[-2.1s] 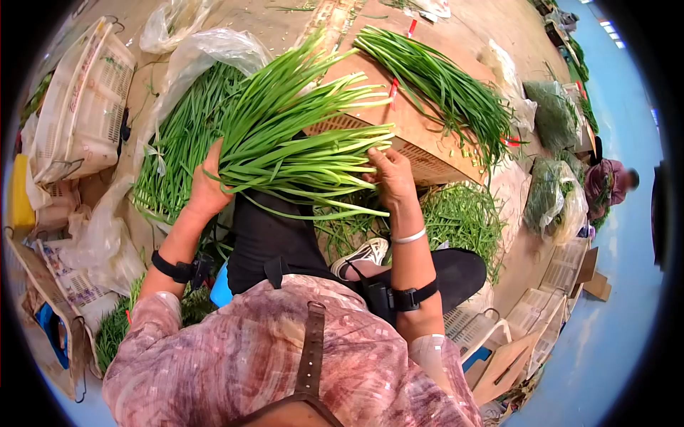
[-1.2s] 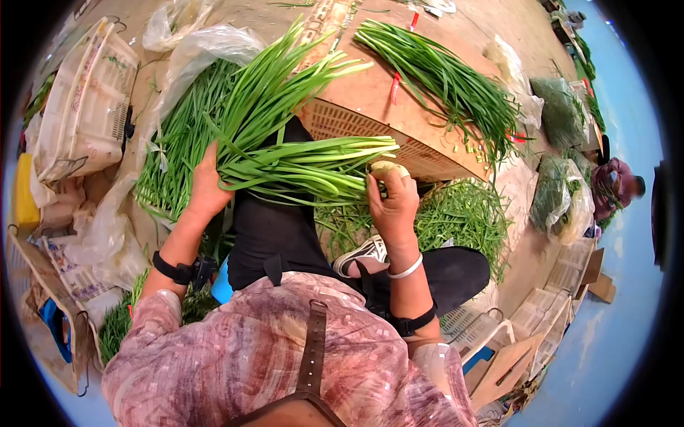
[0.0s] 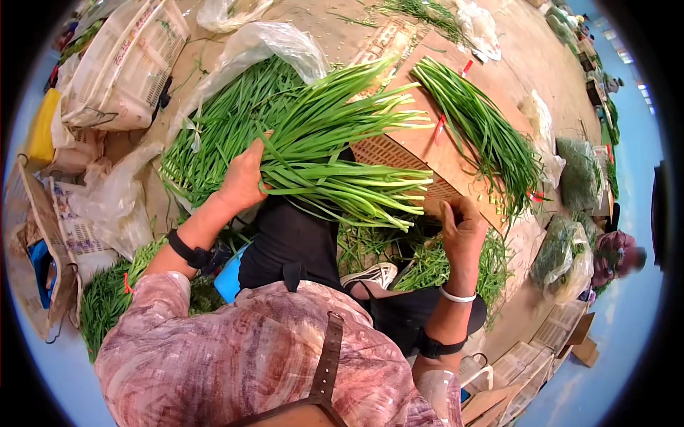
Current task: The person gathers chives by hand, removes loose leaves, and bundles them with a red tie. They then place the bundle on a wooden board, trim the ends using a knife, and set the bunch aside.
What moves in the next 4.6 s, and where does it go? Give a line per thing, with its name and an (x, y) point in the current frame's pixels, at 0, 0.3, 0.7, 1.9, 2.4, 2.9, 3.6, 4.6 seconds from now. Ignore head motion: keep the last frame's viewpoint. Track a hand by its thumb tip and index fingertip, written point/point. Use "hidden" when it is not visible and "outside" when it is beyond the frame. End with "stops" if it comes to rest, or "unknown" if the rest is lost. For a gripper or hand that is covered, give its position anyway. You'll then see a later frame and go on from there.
bunch of green chives: (315, 149) (320, 162) (312, 185) (334, 140) (378, 154) (455, 277) (481, 269) (415, 259)
left hand: (277, 170)/(270, 127) (272, 162)/(280, 125) (258, 149)/(279, 122) (291, 102)/(330, 87) (328, 119)/(363, 96) (383, 233)/(455, 185) (468, 290)/(513, 235) (453, 277)/(487, 251)
right hand: (443, 202)/(448, 201) (389, 141)/(412, 87) (370, 161)/(350, 148) (359, 207)/(392, 156) (413, 222)/(438, 164) (514, 338)/(527, 304) (510, 272)/(514, 264) (482, 236)/(483, 227)

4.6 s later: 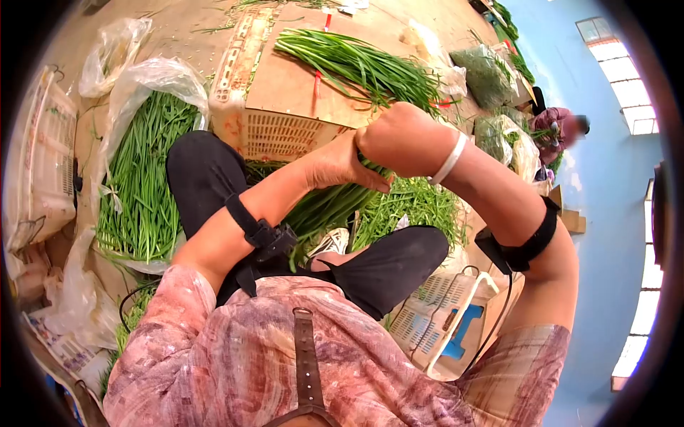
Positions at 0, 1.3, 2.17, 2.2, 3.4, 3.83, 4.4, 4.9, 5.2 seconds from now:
bunch of green chives: (337, 201) (285, 168) (278, 170) (277, 170) (282, 150) (268, 131) (405, 85) (408, 98) (391, 128)
left hand: (380, 198)/(402, 161) (273, 124)/(289, 116) (269, 126)/(276, 111) (267, 126)/(273, 109) (288, 117)/(284, 97) (265, 100)/(266, 89) (344, 71)/(386, 66) (356, 78)/(390, 75) (381, 98)/(381, 97)
right hand: (390, 150)/(386, 142) (305, 139)/(309, 139) (431, 115)/(418, 111) (442, 116)/(429, 113) (288, 110)/(296, 80) (268, 182)/(299, 96) (436, 97)/(425, 77) (431, 101)/(417, 79) (380, 161)/(402, 121)

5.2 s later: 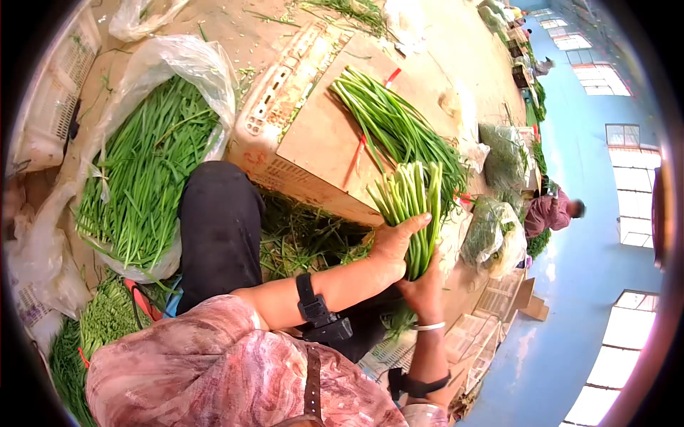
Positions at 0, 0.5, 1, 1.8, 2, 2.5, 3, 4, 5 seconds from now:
bunch of green chives: (417, 235) (475, 100) (393, 113) (396, 117) (390, 118) (395, 127) stops
few loose chive stalks: hidden hidden hidden hidden hidden hidden hidden (165, 262) (149, 211)
clear plastic bag of chives: (147, 160) (147, 160) (147, 160) (147, 160) (147, 160) (147, 160) (146, 171) (128, 185) (128, 185)
left hand: (425, 214)/(423, 206) (400, 125)/(387, 130) (376, 112)/(372, 126) (376, 115)/(374, 135) (372, 110)/(354, 114) (108, 239)/(92, 242) (130, 259)/(121, 262) (139, 260)/(143, 263) (137, 231)/(136, 224)
right hand: (396, 266)/(430, 234) (480, 127)/(486, 102) (408, 110)/(409, 85) (417, 127)/(404, 83) (418, 129)/(405, 85) (234, 150)/(213, 140) (154, 255)/(155, 251) (143, 196)/(135, 185) (132, 173)/(145, 160)

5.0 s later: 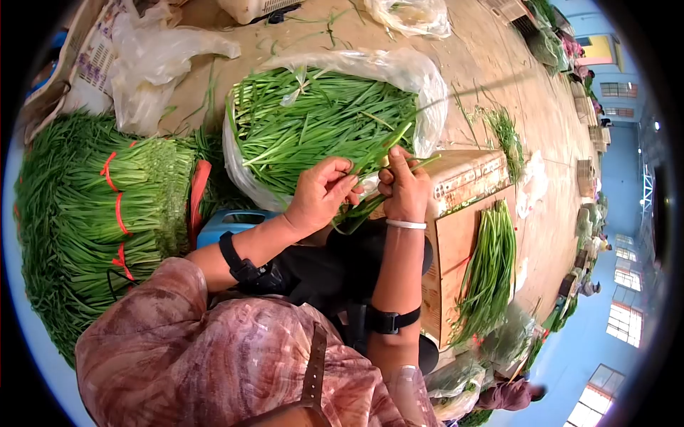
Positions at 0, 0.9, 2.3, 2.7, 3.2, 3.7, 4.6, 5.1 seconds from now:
few loose chive stalks: (374, 176) (410, 196) (525, 224) (522, 263) (502, 237) hidden hidden hidden
left hand: (355, 176)/(354, 170) (353, 125)/(360, 103) (519, 177)/(519, 181) (407, 143)/(406, 133) (253, 148)/(222, 127) (242, 153)/(238, 156) (232, 114)/(235, 92) (241, 93)/(244, 98)
right hand: (396, 144)/(395, 143) (433, 180)/(424, 172) (532, 244)/(539, 233) (526, 275)/(529, 268) (505, 246)/(514, 239) (275, 153)/(265, 144) (258, 87)/(251, 65) (258, 101)/(244, 82)

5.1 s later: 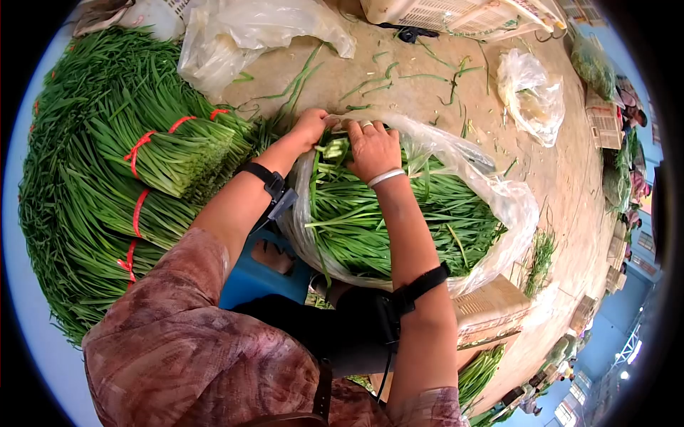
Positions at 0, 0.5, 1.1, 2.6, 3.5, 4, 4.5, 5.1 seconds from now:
bunch of green chives: (411, 173) (412, 198) (427, 218) (488, 218) (533, 382) outside (398, 420) outside
clear plastic bag of chives: (406, 203) (409, 209) (457, 264) stops
left hand: (336, 117)/(336, 123) (332, 122)/(327, 125) (363, 160)/(371, 145) (348, 211)/(374, 168) (434, 305)/(487, 202) outside outside outside
right hand: (354, 153)/(351, 120) (348, 181)/(349, 173) (367, 204)/(360, 187) (570, 255)/(569, 256) unknown

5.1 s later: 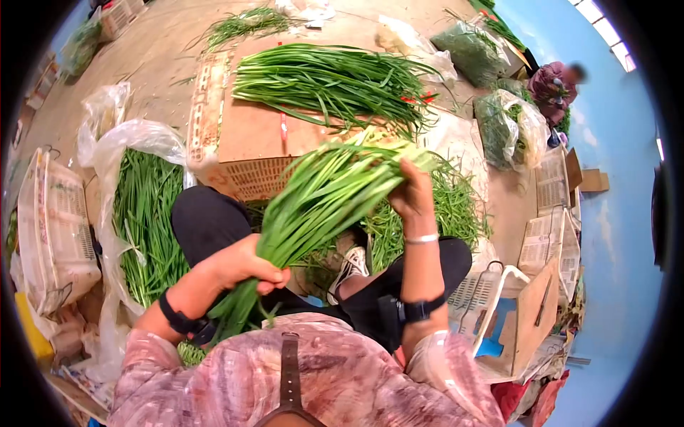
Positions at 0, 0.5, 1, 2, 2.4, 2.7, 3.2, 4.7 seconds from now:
bunch of green chives: (315, 208) (283, 199) (278, 219) (271, 226) (276, 233) (275, 236) (230, 203) (212, 226)
left hand: (282, 277)/(293, 267) (239, 269)/(266, 247) (226, 290)/(254, 277) (229, 293)/(240, 267) (237, 300)/(238, 287) (231, 299)/(237, 286) (174, 245)/(187, 208) (181, 256)/(188, 227)
right hand: (402, 152)/(397, 143) (381, 185)/(373, 174) (438, 188)/(459, 180) (432, 183)/(438, 175) (380, 184)/(376, 181) (422, 180)/(434, 162) (336, 193)/(336, 177) (282, 214)/(269, 196)

